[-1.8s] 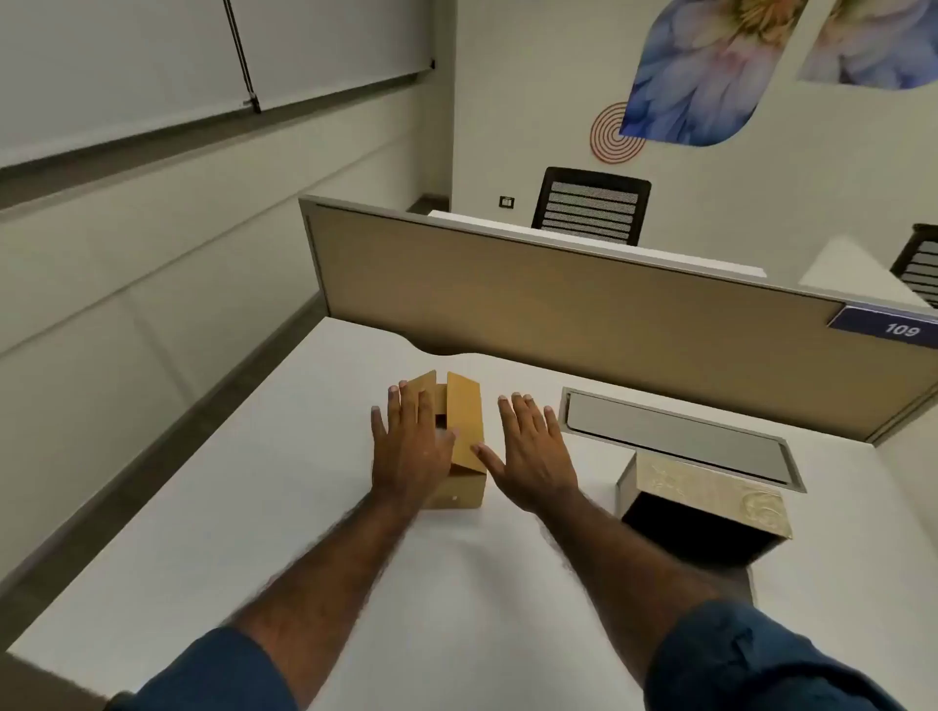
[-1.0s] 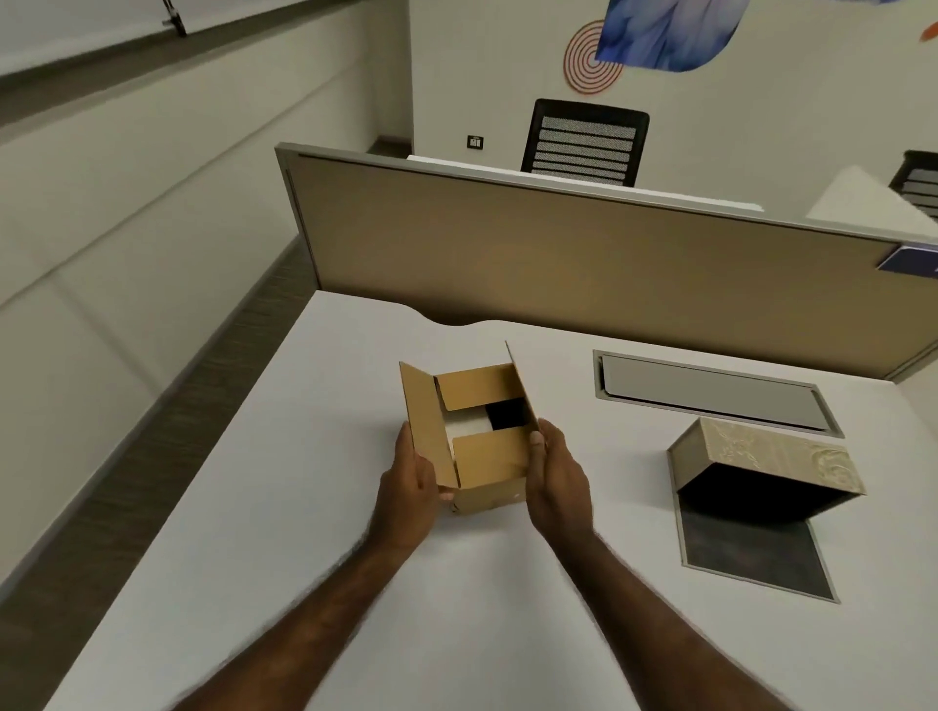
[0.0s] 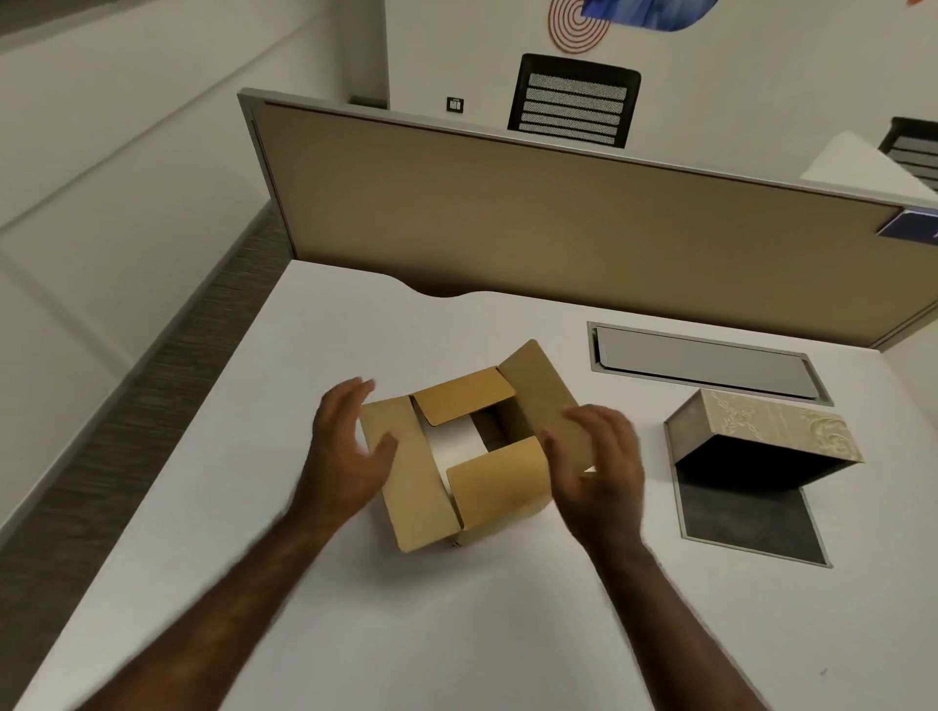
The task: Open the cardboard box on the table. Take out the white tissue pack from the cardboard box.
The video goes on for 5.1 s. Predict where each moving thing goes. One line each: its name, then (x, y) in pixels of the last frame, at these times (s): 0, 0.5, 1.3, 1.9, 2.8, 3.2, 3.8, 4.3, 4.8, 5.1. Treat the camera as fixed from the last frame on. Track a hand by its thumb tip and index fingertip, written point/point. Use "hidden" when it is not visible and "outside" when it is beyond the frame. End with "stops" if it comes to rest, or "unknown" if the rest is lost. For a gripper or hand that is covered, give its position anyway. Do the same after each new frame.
left hand: (393, 439)/(371, 385) (434, 387)/(427, 395) (416, 377)/(411, 362) (421, 432)/(414, 412) stops
right hand: (548, 430)/(567, 409) (492, 508)/(485, 453) (510, 515)/(520, 498) (450, 416)/(479, 446) (440, 436)/(465, 446) (439, 435)/(468, 445) (438, 436)/(461, 447) (436, 431)/(459, 448) (445, 424)/(447, 441) (447, 417)/(455, 427)

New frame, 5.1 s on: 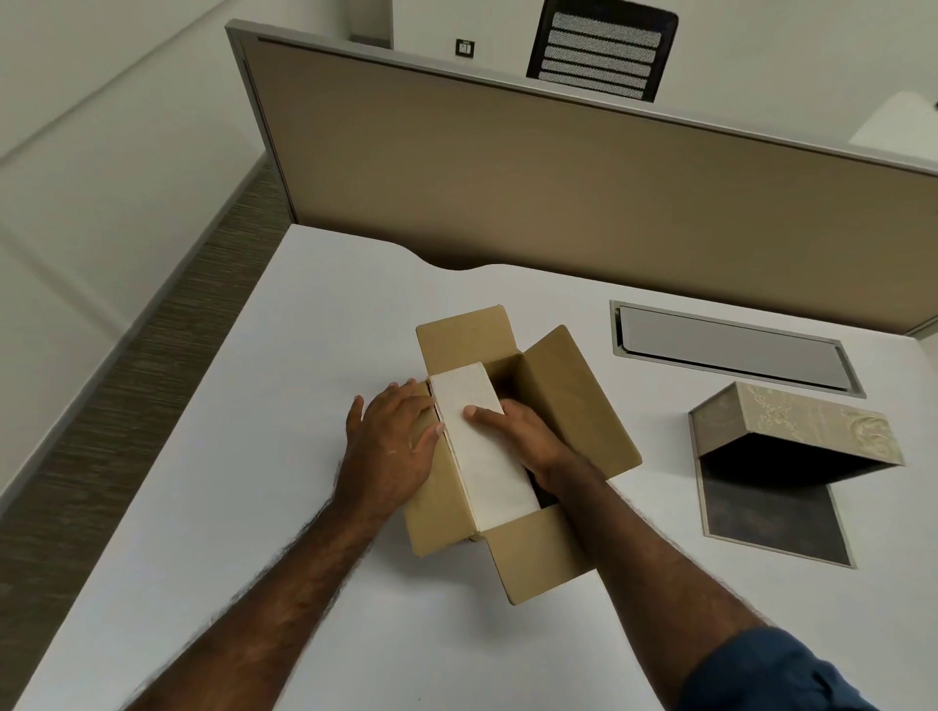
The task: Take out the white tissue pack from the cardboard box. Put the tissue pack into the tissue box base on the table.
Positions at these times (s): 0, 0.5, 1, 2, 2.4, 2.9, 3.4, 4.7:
white tissue pack: (484, 446) (526, 435) (668, 533) (916, 601) (854, 537) (811, 508) (794, 504) (794, 510)
left hand: (436, 427)/(426, 402) (433, 369)/(436, 378) (625, 358)/(597, 386) (888, 507)/(845, 491) (823, 488)/(784, 480) (777, 477)/(752, 474) (774, 475)/(737, 467) (760, 459)/(705, 469)
right hand: (466, 411)/(472, 417) (523, 384)/(506, 392) (654, 461)/(615, 472) (937, 556)/(880, 570) outside/(891, 545) (893, 510)/(860, 507) (869, 501)/(846, 500) (932, 508)/(872, 494)

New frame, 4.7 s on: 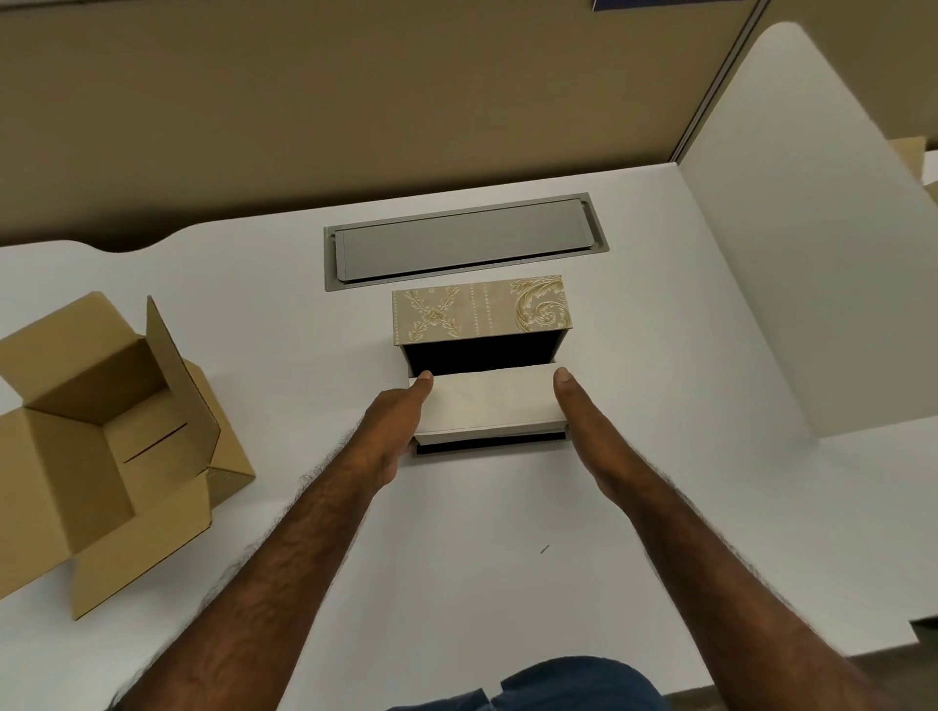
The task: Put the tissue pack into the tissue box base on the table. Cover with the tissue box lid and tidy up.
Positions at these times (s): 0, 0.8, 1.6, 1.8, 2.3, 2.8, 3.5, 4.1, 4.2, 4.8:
white tissue pack: (488, 405) (490, 407) (479, 450) stops
beige patterned tissue box lid: (481, 321) (481, 321) (481, 321) (481, 322) (484, 334) (486, 349) (487, 355) (487, 355) (488, 356) (489, 369)
left hand: (425, 368)/(409, 389) (425, 374)/(415, 391) (386, 330)/(393, 347) (386, 322)/(397, 329) (393, 378)/(396, 359) (408, 391)/(397, 374) (445, 436)/(398, 385) (450, 435)/(392, 326) (449, 440)/(400, 332) (442, 441)/(409, 362)
right hand: (565, 371)/(562, 363) (567, 368)/(554, 363) (593, 314)/(576, 309) (581, 293)/(553, 295) (563, 339)/(568, 311) (553, 388)/(579, 320) (541, 431)/(584, 310) (543, 430)/(579, 310) (542, 432)/(580, 312) (552, 427)/(586, 342)

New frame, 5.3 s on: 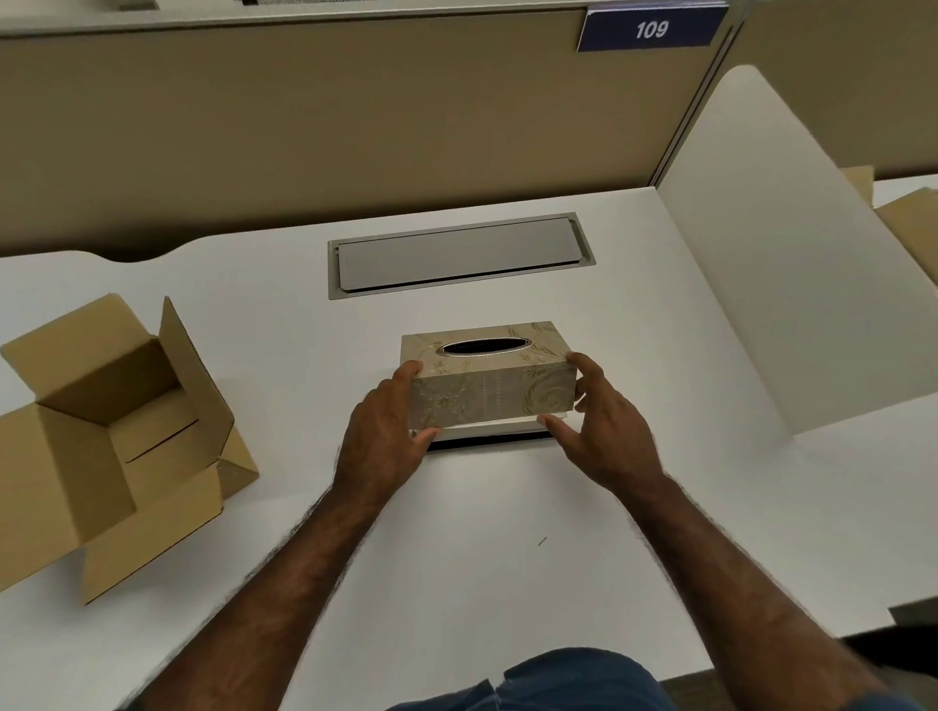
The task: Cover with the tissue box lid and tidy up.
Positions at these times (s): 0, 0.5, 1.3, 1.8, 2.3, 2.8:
beige patterned tissue box lid: (487, 372) (486, 370) (488, 374) (487, 381) (487, 395) (484, 392)
left hand: (445, 432)/(414, 363) (446, 429)/(415, 361) (443, 433)/(416, 366) (441, 446)/(418, 383) (429, 455)/(412, 400) (461, 446)/(447, 402)
right hand: (542, 418)/(575, 355) (543, 417)/(571, 353) (545, 419)/(574, 356) (546, 431)/(571, 373) (536, 438)/(564, 382) (518, 422)/(534, 375)

